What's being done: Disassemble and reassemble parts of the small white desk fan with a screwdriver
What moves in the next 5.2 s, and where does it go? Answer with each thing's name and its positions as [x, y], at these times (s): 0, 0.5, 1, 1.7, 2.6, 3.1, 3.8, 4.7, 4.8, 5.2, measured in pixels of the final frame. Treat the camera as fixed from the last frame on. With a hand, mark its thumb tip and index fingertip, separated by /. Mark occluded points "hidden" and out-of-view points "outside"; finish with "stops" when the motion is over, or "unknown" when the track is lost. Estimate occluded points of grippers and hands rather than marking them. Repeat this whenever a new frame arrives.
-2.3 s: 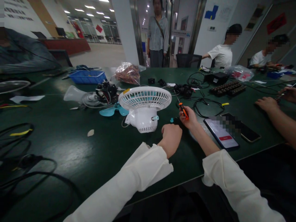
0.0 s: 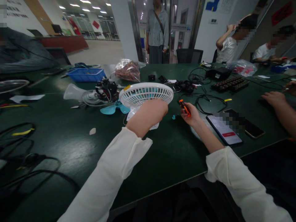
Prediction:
orange and black screwdriver: [185, 107] [185, 107] [185, 107] [184, 107] [188, 104] [193, 98] [193, 100] [185, 109] stops
left hand: [160, 113]/[161, 116] [162, 113]/[161, 116] [159, 113]/[164, 111] [160, 117]/[164, 117] [161, 117]/[167, 117] [162, 118]/[167, 117] [166, 115]/[168, 116] [168, 111]/[170, 113] stops
right hand: [184, 104]/[184, 104] [184, 103]/[184, 103] [184, 103]/[184, 104] [184, 104]/[183, 103] [187, 100]/[187, 100] [195, 96]/[194, 93] [195, 98]/[199, 94] [186, 106]/[191, 99] [185, 106]/[190, 99] [185, 108]/[190, 97]

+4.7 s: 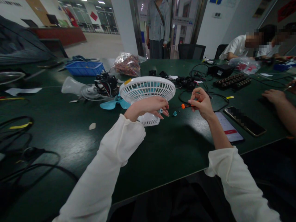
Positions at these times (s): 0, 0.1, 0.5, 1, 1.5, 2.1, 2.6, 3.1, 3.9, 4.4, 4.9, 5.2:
orange and black screwdriver: [187, 105] [186, 106] [186, 106] [188, 98] stops
left hand: [170, 106]/[171, 109] [170, 107]/[172, 109] [172, 107]/[172, 110] [170, 113]/[170, 116] [159, 104]/[160, 105] [157, 113]/[163, 111] [157, 113]/[162, 112] [159, 114]/[163, 111] [161, 111]/[157, 116] stops
right hand: [188, 102]/[193, 95] [187, 102]/[192, 95] [187, 104]/[192, 92] [195, 95]/[195, 87] [194, 95]/[193, 89] [193, 96]/[192, 88] [193, 93]/[192, 90] [192, 92]/[193, 92] [194, 94]/[191, 90] stops

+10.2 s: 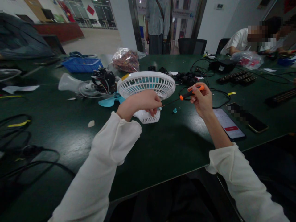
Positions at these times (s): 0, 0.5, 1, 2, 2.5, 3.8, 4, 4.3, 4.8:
right hand: [193, 87]/[194, 88] [197, 86]/[192, 82] [198, 85]/[190, 82] [195, 84]/[190, 86] [193, 86]/[191, 88] [192, 87]/[188, 91] [192, 91]/[188, 89] [195, 86]/[188, 91] [193, 92]/[189, 90]

